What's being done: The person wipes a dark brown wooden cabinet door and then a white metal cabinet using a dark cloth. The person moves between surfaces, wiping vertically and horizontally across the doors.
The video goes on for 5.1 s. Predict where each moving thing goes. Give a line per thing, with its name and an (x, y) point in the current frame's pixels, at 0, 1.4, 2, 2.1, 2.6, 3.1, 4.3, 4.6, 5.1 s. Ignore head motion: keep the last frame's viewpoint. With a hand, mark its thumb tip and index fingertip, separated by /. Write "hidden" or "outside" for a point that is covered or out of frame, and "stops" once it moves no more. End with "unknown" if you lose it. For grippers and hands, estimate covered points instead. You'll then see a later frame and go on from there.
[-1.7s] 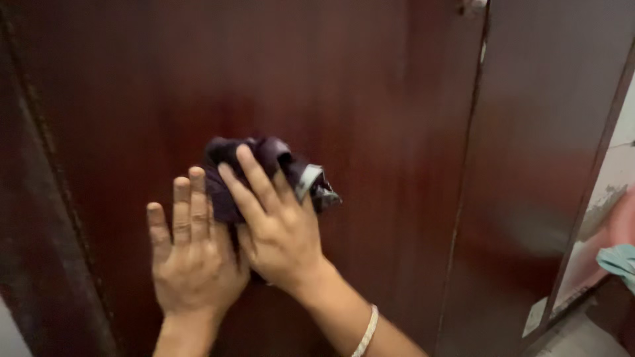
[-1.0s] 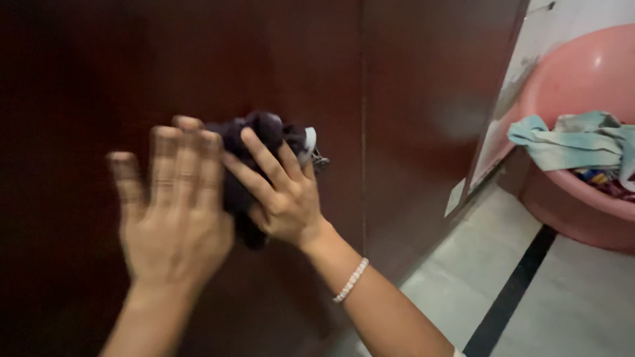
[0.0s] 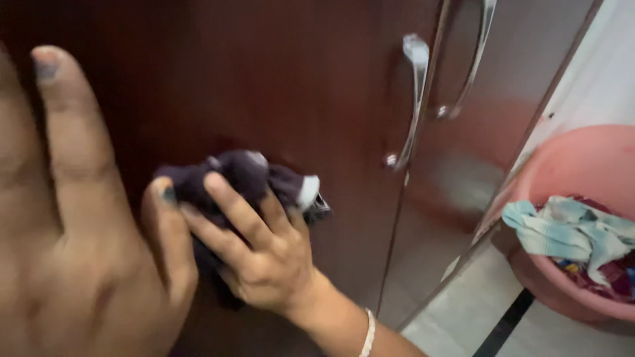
dark purple cloth: (243, 203) outside hidden hidden hidden hidden hidden hidden hidden

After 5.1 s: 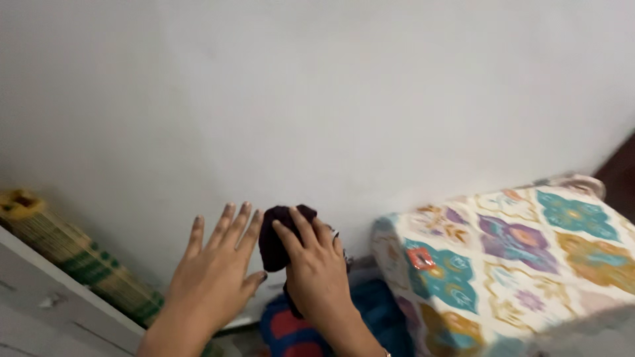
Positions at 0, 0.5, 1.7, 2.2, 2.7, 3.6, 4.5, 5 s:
dark purple cloth: (293, 241) (125, 198) outside outside outside outside outside outside
left hand: (264, 274)/(261, 209) (72, 200)/(54, 146) outside outside outside outside outside outside
right hand: (297, 255)/(278, 217) (137, 214)/(106, 179) outside outside outside outside outside outside

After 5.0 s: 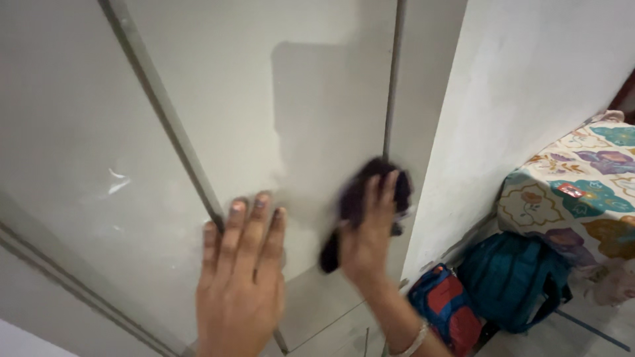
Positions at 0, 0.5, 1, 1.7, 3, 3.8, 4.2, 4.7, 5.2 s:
dark purple cloth: (372, 203) (399, 190) (415, 169) (304, 217) (188, 264) (140, 278) (95, 245) (69, 223) outside
left hand: (278, 251)/(283, 209) (325, 210)/(314, 171) (319, 206)/(311, 168) (255, 262)/(243, 217) (72, 272)/(54, 223) (79, 295)/(49, 235) outside outside outside
right hand: (343, 222)/(367, 183) (373, 208)/(398, 169) (387, 193)/(414, 150) (279, 240)/(290, 197) (187, 287)/(149, 237) (137, 292)/(79, 230) (91, 279)/(18, 235) (66, 264)/outside outside

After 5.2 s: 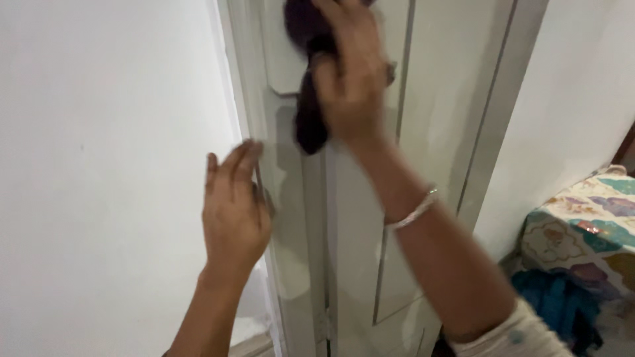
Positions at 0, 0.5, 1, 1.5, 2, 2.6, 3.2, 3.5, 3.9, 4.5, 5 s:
dark purple cloth: (325, 50) (327, 247) (320, 219) (368, 166) (381, 152) (436, 187) (469, 170) (511, 120) (455, 99) (507, 70) (515, 72)
left hand: (251, 187)/(257, 149) (263, 203)/(276, 168) (267, 228)/(273, 194) (308, 202)/(318, 165) (356, 163)/(362, 125) (448, 190)/(415, 157) (449, 173)/(446, 158) (460, 159)/(468, 128) (470, 138)/(474, 109) (463, 119)/(473, 84) (464, 120)/(472, 84)
right hand: (333, 66)/(325, 19) (317, 242)/(310, 221) (291, 236)/(307, 201) (347, 205)/(347, 168) (360, 180)/(362, 146) (431, 212)/(428, 203) (479, 172)/(482, 143) (505, 135)/(528, 94) (434, 121)/(444, 90) (491, 79)/(505, 39) (495, 82)/(504, 39)

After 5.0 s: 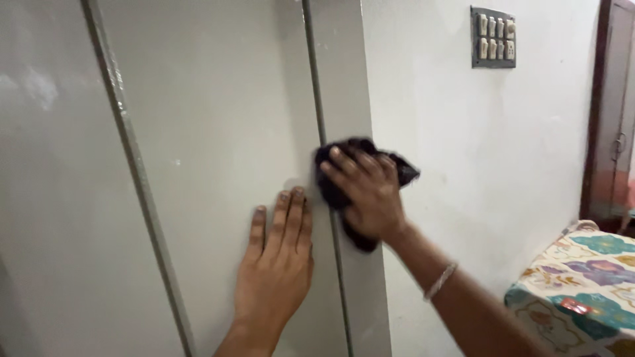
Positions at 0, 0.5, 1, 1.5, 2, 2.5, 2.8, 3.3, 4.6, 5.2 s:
dark purple cloth: (359, 180) (295, 212) (270, 200) (215, 219) (268, 136) (285, 109) (130, 159) (34, 88) outside (53, 303)
left hand: (306, 247)/(302, 203) (243, 260)/(240, 211) (236, 257)/(226, 210) (193, 290)/(183, 230) (90, 296)/(91, 231) outside outside outside outside outside
right hand: (345, 191)/(331, 149) (275, 238)/(254, 208) (263, 224)/(225, 189) (196, 239)/(178, 202) (236, 142)/(222, 82) (257, 122)/(248, 49) (123, 169)/(58, 107) (27, 143)/outside (3, 114)/outside (31, 342)/outside

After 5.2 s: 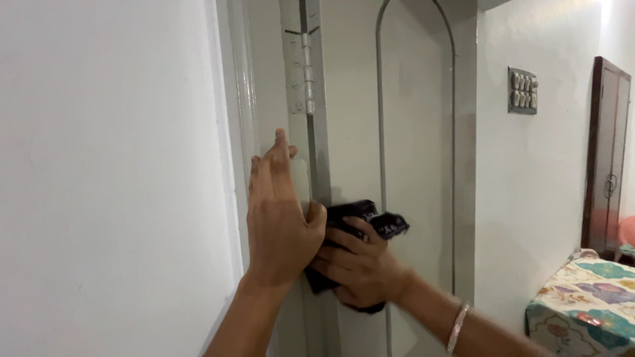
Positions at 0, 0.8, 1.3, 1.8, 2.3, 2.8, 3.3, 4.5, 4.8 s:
dark purple cloth: (352, 243) (369, 242) (421, 212) (412, 187) (443, 138) (470, 107) (463, 86) (450, 86) (422, 74)
left hand: (311, 202)/(274, 130) (307, 197)/(304, 153) (362, 230)/(354, 193) (399, 186)/(399, 145) (406, 168)/(400, 132) (419, 146)/(408, 107) (413, 145)/(405, 107) (375, 87)/(356, 34) (364, 89)/(349, 33)
right hand: (331, 268)/(308, 246) (346, 261)/(343, 223) (404, 213)/(414, 184) (380, 193)/(388, 164) (422, 136)/(436, 104) (449, 98)/(470, 75) (437, 83)/(456, 54) (422, 88)/(437, 55) (397, 70)/(412, 28)

